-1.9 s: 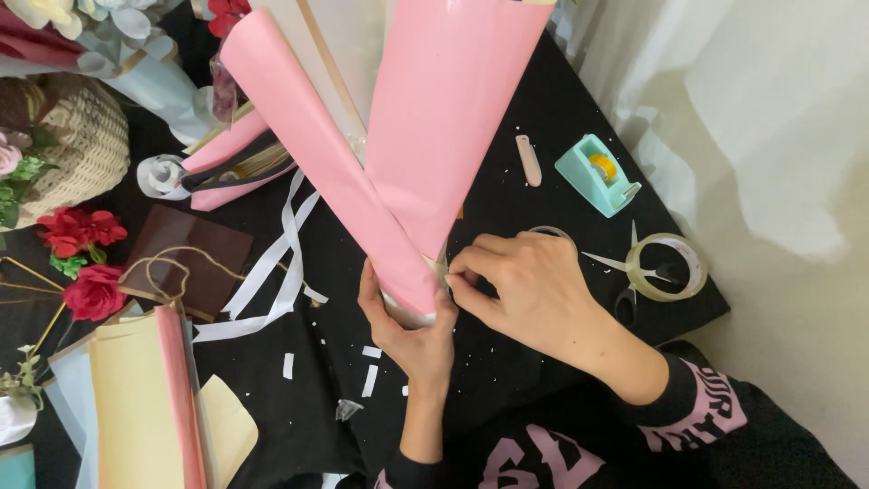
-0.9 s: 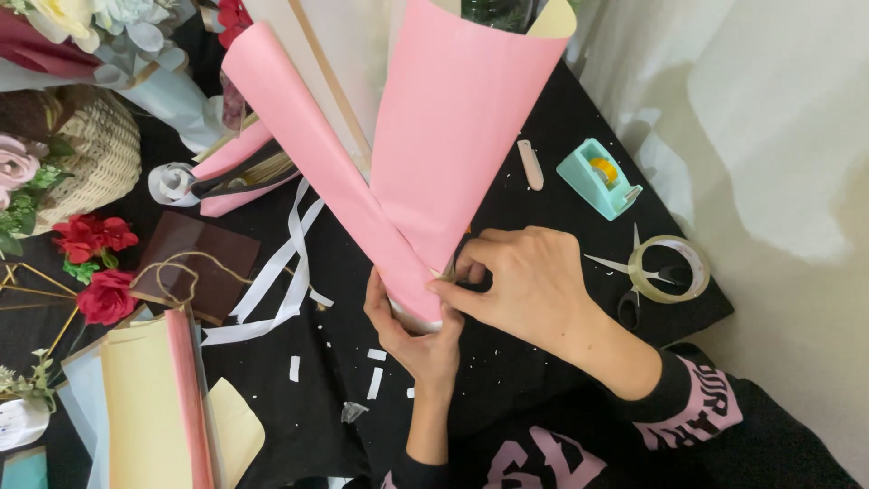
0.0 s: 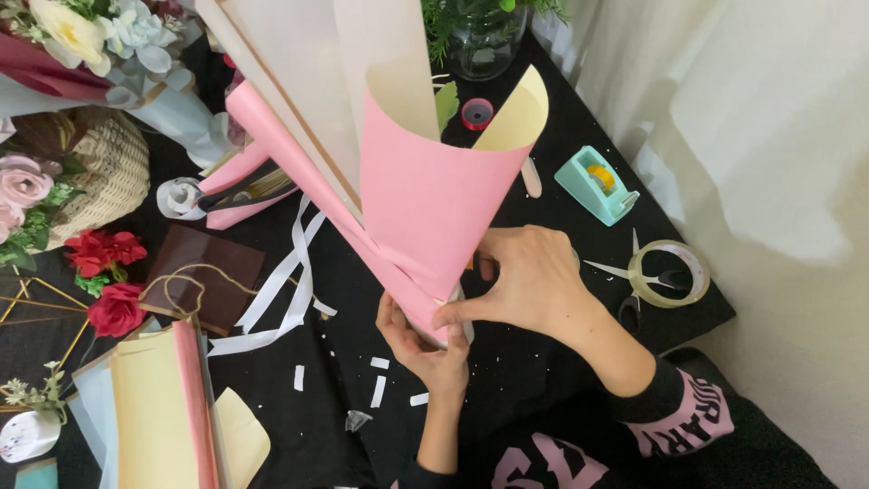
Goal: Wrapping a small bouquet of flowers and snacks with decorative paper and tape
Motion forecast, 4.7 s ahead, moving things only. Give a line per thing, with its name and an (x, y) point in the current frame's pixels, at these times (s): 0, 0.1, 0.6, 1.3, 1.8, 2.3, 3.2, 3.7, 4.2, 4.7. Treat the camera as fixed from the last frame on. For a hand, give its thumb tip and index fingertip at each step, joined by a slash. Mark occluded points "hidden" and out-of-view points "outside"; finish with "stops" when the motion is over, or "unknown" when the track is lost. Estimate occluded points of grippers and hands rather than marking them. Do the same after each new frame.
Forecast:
flower and snack bouquet: (414, 217) (402, 211) (379, 205) (364, 224) (426, 215) (399, 229) (400, 275) (401, 259) stops
pink and cream wrapping sheet: (155, 410) (155, 410) (155, 410) (155, 410) (155, 410) (155, 410) (155, 410) (155, 430) (129, 444) (10, 442)
left hand: (462, 320)/(385, 289) (461, 327)/(396, 290) (401, 339)/(443, 280) (404, 329)/(467, 293) (422, 341)/(476, 308) (459, 340)/(402, 299) (404, 382)/(369, 348) (150, 453)/(120, 461) (68, 470)/(68, 486) outside
right hand: (439, 321)/(479, 279) (444, 322)/(473, 265) (473, 250)/(491, 235) (470, 345)/(458, 281) (452, 332)/(466, 265) (461, 334)/(474, 275) (482, 363)/(502, 301) (511, 373)/(520, 340) (516, 365)/(520, 346) (486, 341)/(486, 318)

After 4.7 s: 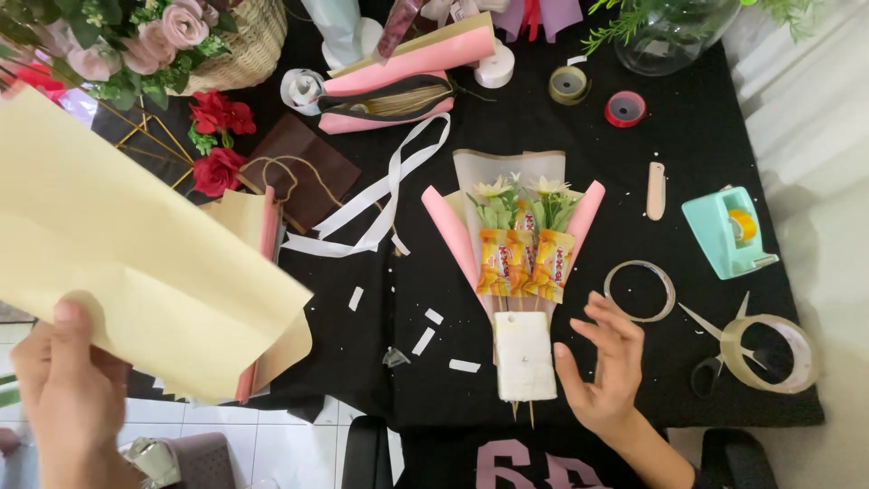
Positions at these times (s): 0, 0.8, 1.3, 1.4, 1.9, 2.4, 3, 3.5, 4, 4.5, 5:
flower and snack bouquet: (517, 261) (517, 261) (517, 261) (517, 261) (517, 261) (517, 261) (517, 261) (520, 261) (538, 248) (517, 274) (519, 276)
pink and cream wrapping sheet: (129, 258) (439, 194) (551, 325) (570, 318) (491, 244) (482, 222) (472, 247) (397, 306) (426, 297) (450, 284) (454, 285)
left hand: (65, 301)/(107, 313) (446, 296)/(446, 251) (395, 294)/(515, 285) (421, 327)/(527, 294) (505, 302)/(483, 261) (516, 310)/(494, 266) (498, 304)/(475, 273) (424, 327)/(410, 315) (462, 325)/(459, 312) (503, 346)/(499, 334) (498, 342)/(506, 320)
right hand: (565, 345)/(577, 324) (560, 305)/(565, 268) (620, 258)/(617, 231) (609, 247)/(608, 227) (552, 316)/(558, 247) (529, 344)/(546, 299) (521, 342)/(534, 302) (526, 322)/(555, 312) (561, 315)/(588, 277) (537, 343)/(568, 292) (533, 346)/(585, 293)

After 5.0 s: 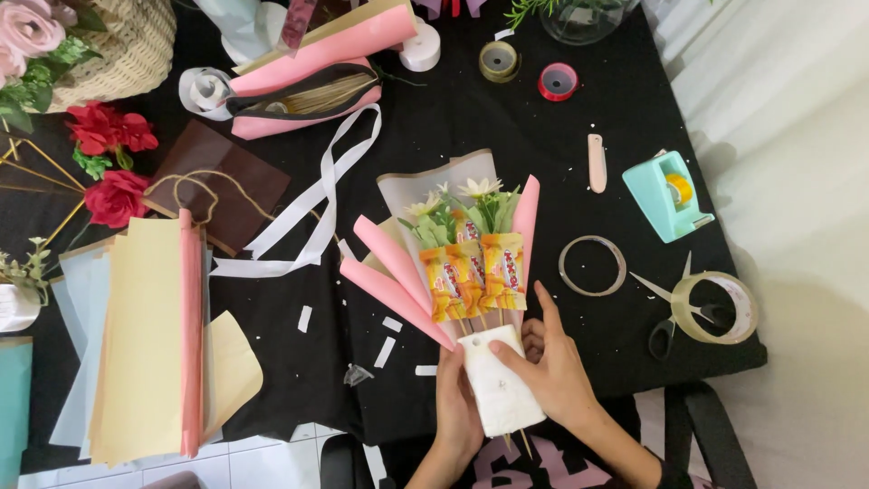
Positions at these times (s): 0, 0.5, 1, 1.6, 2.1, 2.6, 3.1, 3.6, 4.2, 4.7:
flower and snack bouquet: (470, 276) (468, 279) (474, 276) (465, 265) (465, 265) (465, 265) (465, 265) (470, 263) (490, 247) (462, 275)
pink and cream wrapping sheet: (401, 302) (402, 309) (398, 308) (421, 377) (432, 297) (391, 285) (389, 283) (381, 316) (397, 314) (401, 309)
left hand: (458, 345)/(465, 319) (497, 358)/(479, 331) (479, 362)/(458, 329) (399, 362)/(421, 345) (370, 313)/(351, 270) (453, 344)/(428, 310) (423, 335)/(411, 298) (402, 339)/(394, 322) (423, 335)/(420, 317) (461, 339)/(474, 327)
right hand: (494, 345)/(539, 281) (498, 344)/(540, 280) (502, 337)/(515, 288) (507, 348)/(451, 332) (464, 372)/(467, 304) (455, 358)/(433, 341) (456, 357)/(472, 296) (507, 329)/(537, 296) (524, 333)/(531, 319) (498, 348)/(506, 322)

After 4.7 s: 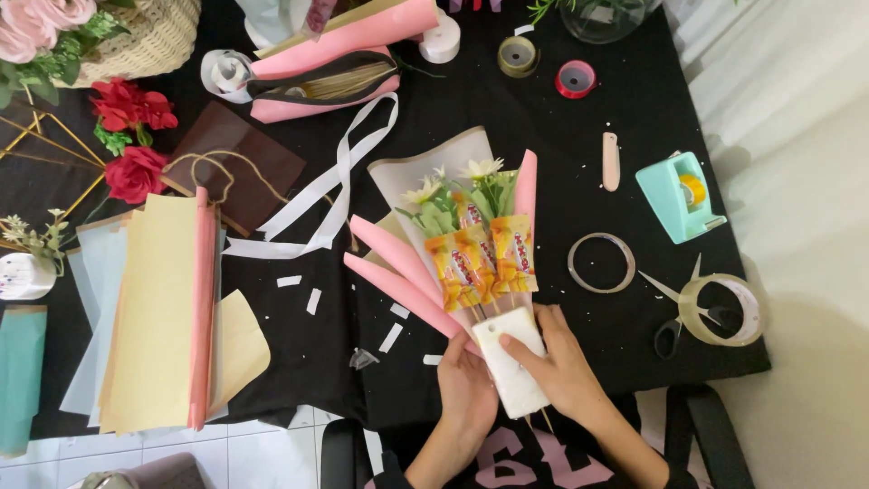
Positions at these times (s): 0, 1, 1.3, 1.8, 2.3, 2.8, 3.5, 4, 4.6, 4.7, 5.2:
flower and snack bouquet: (475, 261) (485, 256) (489, 256) (493, 258) (494, 258) (493, 263) (496, 263) (494, 263) (490, 261) (489, 259) (484, 266)
pink and cream wrapping sheet: (410, 296) (418, 293) (420, 288) (421, 289) (418, 284) (419, 286) (424, 283) (423, 280) (418, 276) stops
left hand: (469, 329)/(481, 317) (514, 357)/(502, 318) (512, 354)/(500, 319) (506, 353)/(500, 321) (470, 331)/(479, 313) (486, 339)/(479, 309) (507, 367)/(482, 332) (496, 372)/(480, 341) (492, 372)/(472, 340) (491, 371)/(471, 339) (481, 372)/(467, 336)
right hand: (505, 338)/(513, 314) (517, 331)/(552, 281) (516, 335)/(560, 281) (513, 339)/(522, 313) (513, 331)/(523, 308) (507, 337)/(525, 315) (510, 338)/(524, 311) (510, 339)/(523, 303) stops

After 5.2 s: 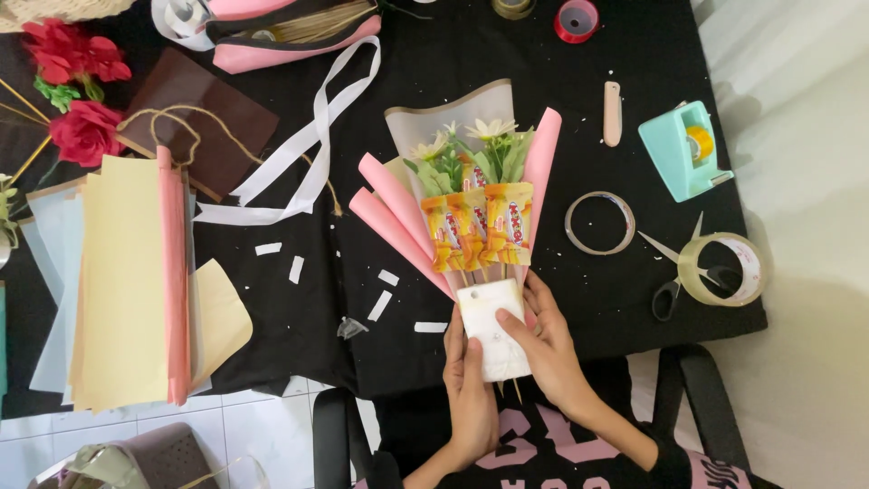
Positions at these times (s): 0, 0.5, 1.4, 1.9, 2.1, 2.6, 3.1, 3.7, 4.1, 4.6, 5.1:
flower and snack bouquet: (475, 228) (476, 224) (476, 222) (472, 209) (471, 192) (474, 182) (414, 164) (495, 156) (483, 157) (459, 154) (461, 156)
pink and cream wrapping sheet: (401, 242) (395, 239) (404, 241) (396, 227) (372, 208) (331, 206) (302, 186) (384, 124) (360, 133) (335, 137) (335, 139)
left hand: (473, 340)/(458, 304) (476, 347)/(458, 308) (495, 329)/(464, 301) (488, 319)/(460, 292) (491, 315)/(457, 282) (497, 321)/(448, 296) (456, 298)/(409, 277) (475, 287)/(439, 255) (470, 292)/(429, 255) (459, 289)/(418, 252) (463, 296)/(418, 256)
right hand: (501, 313)/(516, 265) (510, 316)/(526, 262) (503, 311)/(519, 266) (515, 333)/(524, 291) (519, 328)/(529, 281) (520, 321)/(531, 275) (744, 171)/(747, 151) (714, 165)/(714, 170) (713, 167)/(714, 172) (745, 193)/(724, 185) (744, 202)/(738, 210)

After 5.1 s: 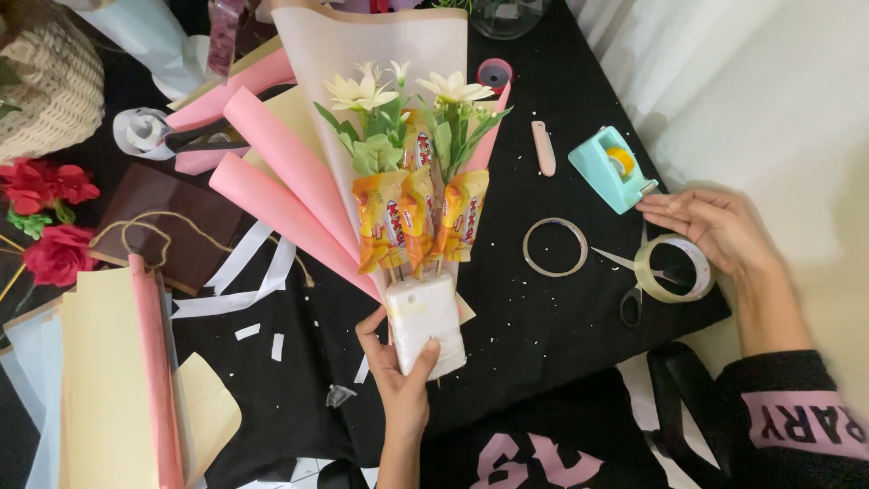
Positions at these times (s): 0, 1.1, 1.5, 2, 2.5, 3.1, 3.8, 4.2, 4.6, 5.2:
flower and snack bouquet: (410, 215) (405, 198) (437, 195) (438, 195) (439, 195) (432, 196) (417, 186) (370, 185) (403, 190) (403, 193)
pink and cream wrapping sheet: (292, 221) (312, 181) (380, 177) (367, 180) (397, 172) (392, 170) (345, 188) (267, 194) (374, 159) (365, 171)
piece of clear tape: hidden (669, 212) (426, 286) (414, 286) (406, 305) hidden hidden hidden hidden hidden
left hand: (435, 342)/(387, 312) (427, 324)/(382, 303) (439, 326)/(398, 297) (445, 325)/(397, 310) (437, 318)/(401, 318) (438, 314)/(404, 316) (456, 316)/(410, 322) (418, 317)/(372, 317) (417, 303)/(392, 319) (423, 301)/(385, 311)
right hand: (670, 208)/(667, 215) (704, 229)/(685, 226) (412, 314)/(435, 295) (402, 290)/(425, 285) (405, 326)/(413, 330) (391, 308)/(416, 316) (385, 314)/(429, 319) (381, 335)/(420, 345) (363, 320)/(389, 326) (365, 304)/(401, 314)

